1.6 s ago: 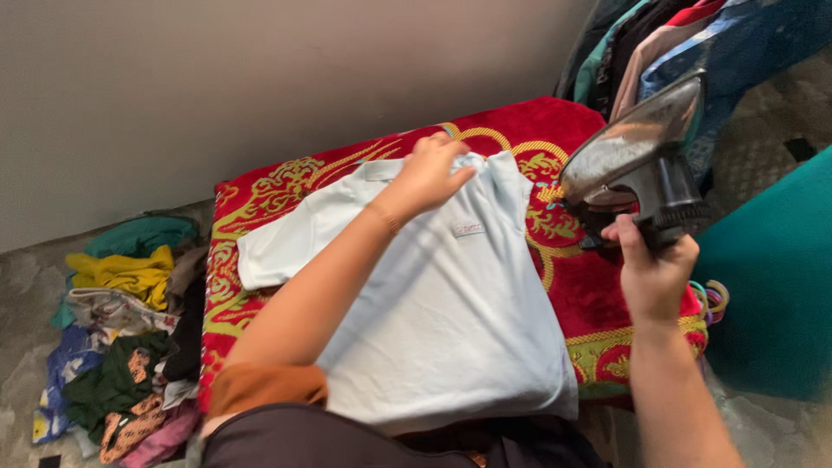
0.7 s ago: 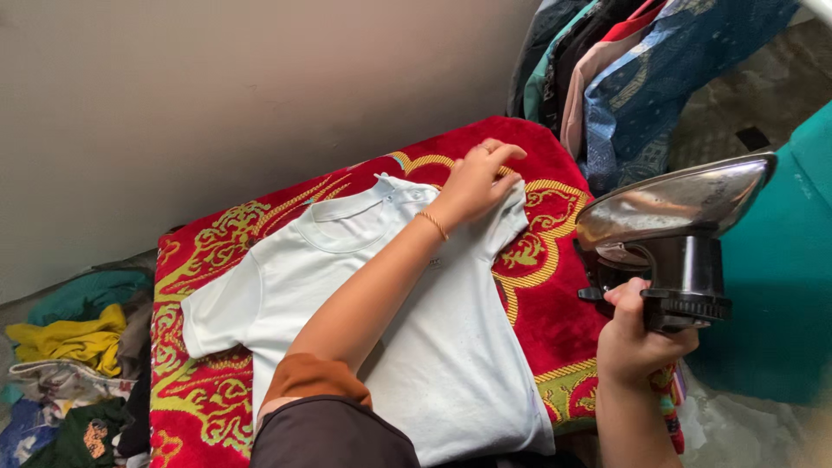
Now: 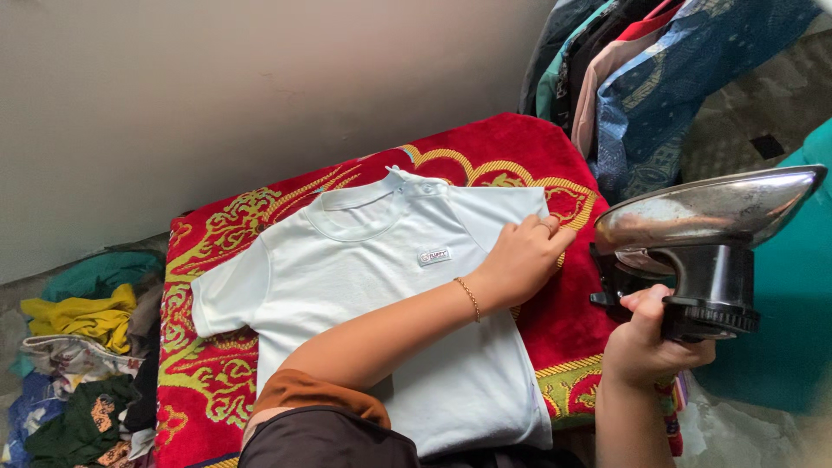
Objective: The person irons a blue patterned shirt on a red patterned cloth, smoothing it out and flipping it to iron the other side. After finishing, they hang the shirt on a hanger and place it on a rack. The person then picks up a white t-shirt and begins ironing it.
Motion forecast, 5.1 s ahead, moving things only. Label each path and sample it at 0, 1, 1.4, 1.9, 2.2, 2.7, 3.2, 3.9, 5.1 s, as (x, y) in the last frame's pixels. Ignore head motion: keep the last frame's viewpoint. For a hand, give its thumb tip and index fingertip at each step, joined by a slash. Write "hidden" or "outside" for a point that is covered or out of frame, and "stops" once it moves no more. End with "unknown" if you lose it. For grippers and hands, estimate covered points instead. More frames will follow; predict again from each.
black and chrome clothes iron: (699, 250) (688, 246) (683, 251) (695, 247) (688, 248) (626, 229) (505, 217) (570, 294) (573, 287)
white t-shirt: (397, 302) (397, 305) (397, 307) (393, 313) (397, 314) (397, 315) (383, 319) stops
left hand: (553, 254)/(566, 237) (536, 214)/(535, 204) (531, 240)/(549, 224) (504, 191)/(498, 177) (477, 193)/(464, 183) (408, 170)/(391, 162) (391, 183)/(386, 166) (400, 192)/(399, 173) (396, 183)/(394, 185)
right hand: (660, 289)/(650, 289) (653, 287)/(646, 291) (651, 288)/(646, 291) (663, 291)/(652, 298) (660, 291)/(648, 299) (642, 240)/(653, 256) (481, 179)/(503, 151) (567, 264)/(562, 220) (568, 254)/(587, 219)

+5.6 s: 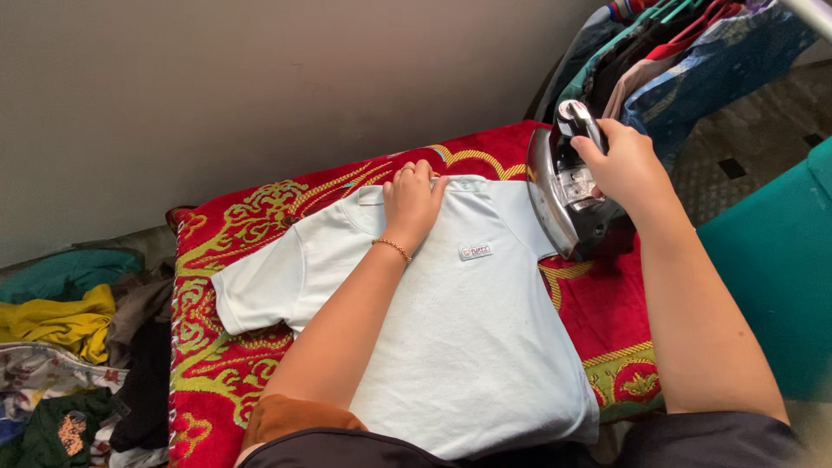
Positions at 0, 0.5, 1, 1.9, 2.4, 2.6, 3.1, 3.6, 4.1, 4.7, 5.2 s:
black and chrome clothes iron: (578, 185) (637, 306) (513, 284) (466, 242) (570, 356) (528, 302) (556, 344) (484, 263) (520, 336) (433, 223) (495, 349)
white t-shirt: (438, 309) (438, 309) (438, 309) (438, 309) (438, 309) (438, 309) (438, 309) (422, 322) (414, 325) (430, 314) (428, 320)
left hand: (446, 179)/(431, 181) (441, 180)/(427, 184) (453, 445)/(424, 432) (586, 380)/(594, 369) (407, 382)/(382, 338) (375, 370)/(328, 328) (333, 372)/(296, 349) (290, 383)/(280, 399) (290, 303)/(260, 305) (329, 206)/(318, 207) (307, 200)/(297, 212)
right hand: (577, 145)/(585, 135) (629, 265)/(640, 236) (498, 246)/(501, 209) (445, 208)/(456, 185) (563, 321)/(576, 282) (517, 264)/(526, 241) (551, 315)/(563, 276) (470, 231)/(475, 204) (506, 305)/(513, 260) (413, 187)/(422, 167) (479, 314)/(481, 271)

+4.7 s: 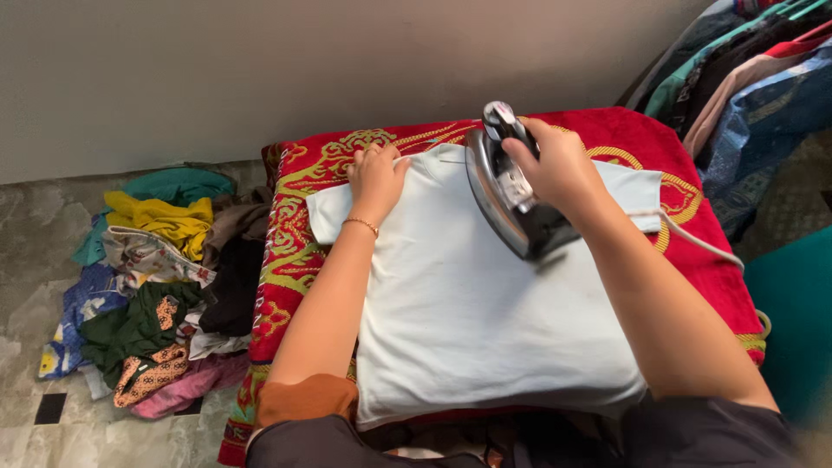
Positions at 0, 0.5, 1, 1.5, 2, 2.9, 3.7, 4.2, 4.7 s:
black and chrome clothes iron: (516, 186) (560, 311) (447, 199) (467, 276) (423, 190) (411, 210) (457, 284) (440, 190) (426, 250)
left hand: (409, 162)/(397, 162) (392, 151)/(379, 163) (325, 191)/(294, 197) (319, 179)/(309, 192) (333, 196)/(323, 195) (320, 198)/(314, 213) (334, 212)/(317, 212) (332, 208)/(312, 198) (334, 215)/(324, 192)
right hand: (506, 147)/(516, 131) (553, 274)/(558, 237) (434, 166)/(441, 146) (452, 244)/(459, 213) (402, 150)/(417, 138) (390, 174)/(399, 151) (447, 260)/(455, 223) (418, 154)/(431, 135) (409, 226)/(412, 197)

